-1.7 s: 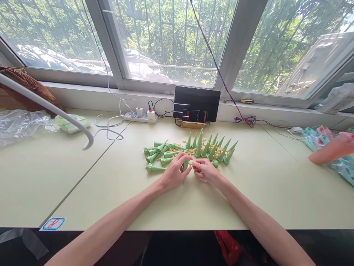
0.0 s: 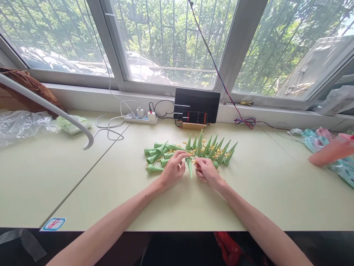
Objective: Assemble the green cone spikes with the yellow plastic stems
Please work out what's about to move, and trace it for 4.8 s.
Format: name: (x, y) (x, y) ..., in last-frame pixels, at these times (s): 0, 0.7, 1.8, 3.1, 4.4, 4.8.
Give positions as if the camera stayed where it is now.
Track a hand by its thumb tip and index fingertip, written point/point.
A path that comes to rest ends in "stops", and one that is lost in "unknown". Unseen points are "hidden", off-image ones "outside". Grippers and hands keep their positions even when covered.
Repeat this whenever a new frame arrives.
green cone spike: (190, 166) (188, 163) (185, 160) (188, 160) (182, 147) (189, 125)
yellow plastic stem: (194, 161) (193, 162) (189, 168) (193, 164) hidden hidden
left hand: (185, 163)/(192, 158) (189, 165)/(193, 162) (188, 159)/(189, 160) (190, 164)/(187, 167) (185, 151)/(185, 150) (192, 129)/(191, 130)
right hand: (194, 156)/(199, 167) (195, 157)/(200, 169) (190, 168)/(190, 173) (193, 165)/(191, 165) (185, 171)/(188, 176) (184, 173)/(188, 178)

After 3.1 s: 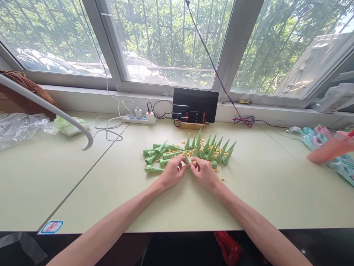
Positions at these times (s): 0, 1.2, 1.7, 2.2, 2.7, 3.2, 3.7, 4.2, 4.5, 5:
green cone spike: (187, 160) (181, 148) (188, 125) (189, 130) (188, 131) (189, 135) stops
green cone spike: (171, 148) (171, 148) (171, 148) (171, 148) (171, 148) (171, 148) (171, 148) (179, 150) (180, 152) (184, 152)
left hand: (189, 164)/(186, 167) (183, 151)/(184, 150) (191, 129)/(190, 130) (190, 135)/(189, 137) (189, 136)/(189, 137) (186, 137)/(187, 135) (173, 147)/(174, 145) (174, 151)/(175, 149) (174, 153)/(175, 151) (177, 152)/(179, 151)
right hand: (192, 165)/(190, 165) (184, 171)/(187, 176) stops

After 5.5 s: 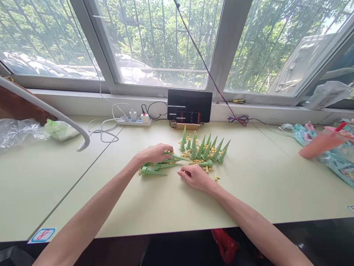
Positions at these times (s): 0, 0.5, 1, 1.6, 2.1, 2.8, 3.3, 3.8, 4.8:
green cone spike: (176, 157) (189, 153) (192, 163) (189, 165) (187, 167) (185, 168) (186, 167) (190, 161) (186, 162)
green cone spike: (152, 172) (152, 172) (152, 172) (154, 174) (160, 181) (160, 181) (166, 173) (156, 174) (156, 174)
green cone spike: hidden hidden hidden (159, 155) (166, 154) (166, 154) (169, 152) (158, 161) (158, 161)
green cone spike: (163, 166) (163, 166) (163, 166) (163, 169) (167, 171) (168, 172) (171, 170) hidden hidden
left hand: (172, 156)/(174, 154) (180, 159)/(181, 153) (167, 153)/(168, 155) (154, 145)/(159, 147) (161, 144)/(165, 147) (161, 185)/(164, 156) (170, 174)/(170, 151) (184, 167)/(186, 161) (187, 168)/(185, 170)
right hand: (180, 172)/(185, 178) (189, 161)/(187, 163) (191, 161)/(190, 167) (187, 162)/(189, 170) (184, 165)/(192, 173) (183, 165)/(191, 173) (184, 164)/(193, 171) (187, 161)/(195, 169) (190, 163)/(192, 170)

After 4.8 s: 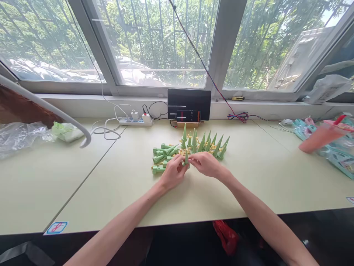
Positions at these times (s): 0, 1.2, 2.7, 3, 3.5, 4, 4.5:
green cone spike: hidden (199, 161) (204, 134) (203, 136) (203, 136) (203, 133) (203, 133)
right hand: (190, 159)/(193, 166) (207, 160)/(207, 164) (203, 125)/(209, 131) (202, 128)/(207, 134) (203, 128)/(207, 130) (214, 166)/(213, 165) (203, 159)/(202, 162)

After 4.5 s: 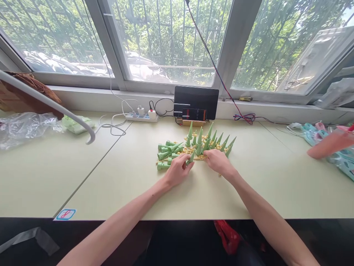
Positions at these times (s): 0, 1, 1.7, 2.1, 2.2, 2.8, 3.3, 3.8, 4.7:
green cone spike: (192, 157) (192, 157) (185, 150) (184, 149) (184, 149) (184, 156) (186, 156) stops
left hand: (192, 163)/(191, 163) (193, 163)/(191, 163) (190, 156)/(189, 156) (188, 153)/(189, 152) (188, 153)/(188, 152) (191, 154)/(183, 159) (190, 154)/(188, 157) (190, 160)/(190, 161) (191, 154)/(189, 152)
right hand: (207, 158)/(206, 161) (210, 171)/(204, 171) (194, 162)/(192, 165) (195, 158)/(195, 162) (196, 156)/(196, 161) (197, 156)/(196, 159) stops

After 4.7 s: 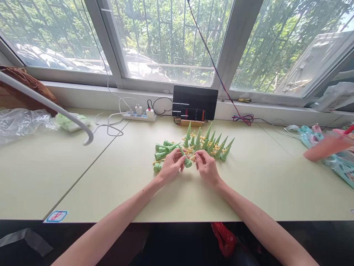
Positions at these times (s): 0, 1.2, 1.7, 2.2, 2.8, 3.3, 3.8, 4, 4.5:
green cone spike: (185, 158) (185, 159) (185, 160) (184, 159) (185, 157) (187, 155) (187, 154) (188, 153) (190, 152)
left hand: (189, 155)/(187, 153) (189, 155)/(186, 155) (189, 156)/(186, 157) (190, 158)/(186, 158) (189, 159)/(188, 159) (192, 162)/(192, 159) (190, 160)/(189, 162) (189, 159)/(191, 158) (189, 159)/(192, 155)
right hand: (196, 155)/(194, 157) (194, 156)/(193, 160) (193, 157)/(194, 162) (193, 158)/(196, 165) (193, 159)/(200, 168) (196, 155)/(199, 166) (194, 155)/(196, 165) stops

